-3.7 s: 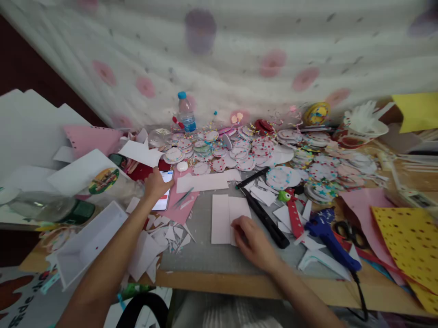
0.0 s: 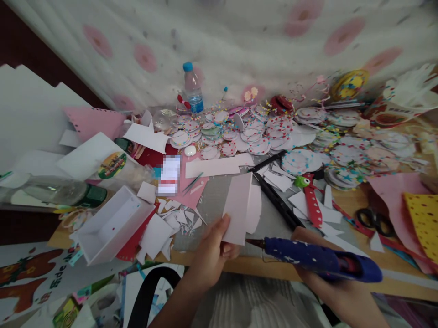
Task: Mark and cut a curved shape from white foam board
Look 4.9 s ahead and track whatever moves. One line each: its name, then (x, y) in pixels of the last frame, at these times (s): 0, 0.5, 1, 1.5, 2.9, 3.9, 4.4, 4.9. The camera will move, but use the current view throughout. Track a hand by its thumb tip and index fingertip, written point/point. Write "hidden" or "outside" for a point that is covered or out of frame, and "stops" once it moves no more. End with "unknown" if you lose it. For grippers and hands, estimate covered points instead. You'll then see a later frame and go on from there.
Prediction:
rectangular white foam board strip: (237, 209) (238, 210) (236, 212) (238, 213) (241, 220) (244, 228) stops
blue hot glue gun: (316, 259) (317, 259) (313, 257) (313, 256) (320, 251) (339, 243) (331, 241) (333, 242)
left hand: (229, 214)/(227, 236) (230, 215)/(230, 233) (229, 216)/(230, 234) (231, 217)/(228, 237) (231, 223)/(231, 237) (232, 231)/(234, 233) (227, 226)/(233, 227) (230, 226)/(235, 232)
right hand: (292, 254)/(295, 258) (295, 257)/(307, 268) (293, 257)/(308, 269) (294, 255)/(311, 268) (297, 248)/(316, 263) (315, 239)/(323, 246) (308, 236)/(326, 253) (310, 234)/(323, 249)

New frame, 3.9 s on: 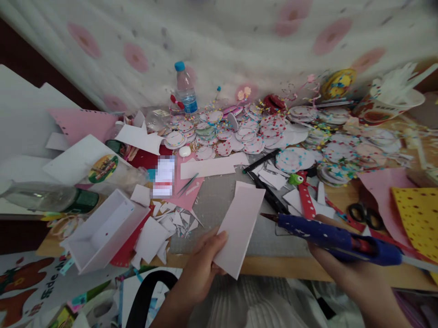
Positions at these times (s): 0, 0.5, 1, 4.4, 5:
rectangular white foam board strip: (240, 230) (238, 227) (238, 226) (233, 237) (227, 244)
blue hot glue gun: (333, 240) (325, 239) (327, 239) (332, 257) (335, 254)
left hand: (228, 233)/(230, 234) (223, 228)/(230, 228) (225, 228)/(231, 233) (220, 236)/(224, 239) (210, 243)/(220, 242)
right hand: (310, 238)/(317, 244) (302, 235)/(320, 251) (304, 233)/(317, 247) (302, 246)/(311, 258) (306, 242)/(318, 259)

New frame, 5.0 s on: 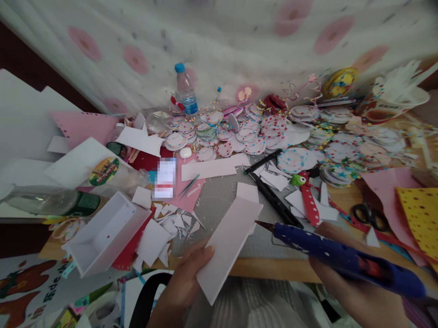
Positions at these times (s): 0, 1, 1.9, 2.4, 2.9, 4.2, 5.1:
rectangular white foam board strip: (229, 247) (228, 249) (214, 213) (208, 197) (191, 196) hidden (223, 214)
white foam board piece with curved edge: (248, 192) (248, 192) (248, 192) (248, 192) (248, 192) (246, 216) (246, 211)
blue hot glue gun: (341, 258) (348, 253) (334, 248) (383, 227) (360, 230) stops
right hand: (310, 246)/(323, 263) (311, 240)/(329, 260) (301, 240)/(312, 255) (371, 240)/(388, 231) (370, 239)/(376, 229) (247, 206)/(245, 200) (247, 205)/(246, 200)

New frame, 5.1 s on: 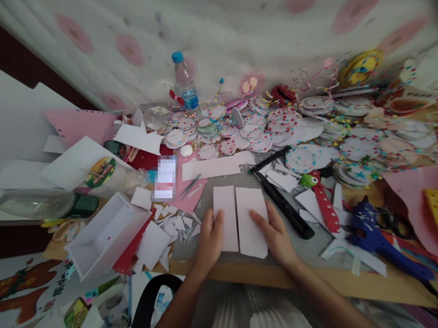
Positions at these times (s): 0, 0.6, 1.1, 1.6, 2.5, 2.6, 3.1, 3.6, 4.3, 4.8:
rectangular white foam board strip: (226, 219) (226, 218) (227, 218) (227, 218) (226, 220) (226, 220) (226, 218) (227, 219) (225, 220) (218, 225)
white foam board piece with curved edge: (252, 222) (251, 221) (250, 221) (251, 220) (252, 221) (251, 220) (252, 220) (252, 221) (252, 224) (238, 212)
left hand: (224, 210)/(225, 212) (224, 210)/(226, 214) (224, 210)/(227, 213) (225, 210)/(226, 214) (222, 214)/(224, 216) (222, 214)/(224, 217) (223, 213)/(223, 216) (223, 211)/(224, 216) (218, 211)/(220, 210) (206, 230)/(211, 228)
right hand: (252, 210)/(250, 203) (252, 209)/(251, 203) (251, 208)/(251, 203) (252, 208)/(250, 204) (251, 209)/(249, 203) (251, 209)/(249, 203) (251, 210)/(249, 204) (251, 211)/(249, 205) (268, 210)/(257, 209) unknown

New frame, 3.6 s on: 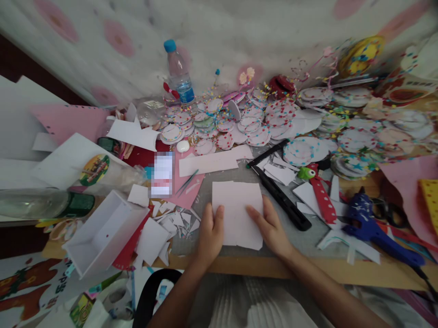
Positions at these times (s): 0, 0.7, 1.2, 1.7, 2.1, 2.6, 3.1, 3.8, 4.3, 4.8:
rectangular white foam board strip: (225, 213) (223, 215) (216, 220) (241, 253) (258, 250) (242, 234) (241, 201) (241, 201) (248, 197) (243, 185)
white foam board piece with curved edge: (250, 215) (250, 217) (233, 202) (238, 207) (250, 204) (214, 222) (217, 204) (218, 204) (223, 196) (220, 185)
left hand: (221, 206)/(222, 211) (216, 206)/(218, 205) (204, 226)/(209, 223) (219, 248)/(233, 254) (227, 268)/(225, 235) (224, 204)/(226, 191) (229, 186)/(225, 179) (230, 186)/(226, 179) (229, 183)/(229, 181) (226, 183)/(226, 182)
right hand: (249, 205)/(247, 199) (266, 204)/(255, 203) unknown

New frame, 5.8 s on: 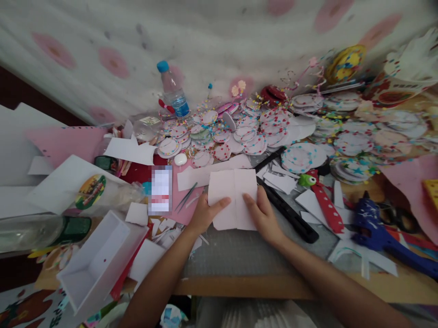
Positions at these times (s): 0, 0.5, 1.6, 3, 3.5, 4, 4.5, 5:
rectangular white foam board strip: (246, 199) (242, 190) (241, 188) (242, 222) (241, 221) stops
white foam board piece with curved edge: (222, 200) (218, 191) (216, 195) (248, 247) (248, 248) (248, 248) (248, 248) (242, 248)
left hand: (231, 199)/(230, 193) (228, 201)/(230, 204) (235, 208)/(235, 227) (245, 268)/(240, 229) (245, 268)/(240, 227) (195, 253)/(200, 239) (201, 252)/(204, 234) (199, 244)/(204, 230)
right hand: (245, 194)/(246, 194) (244, 195)/(242, 192) (242, 196)/(240, 192) (270, 294)/(245, 278) unknown

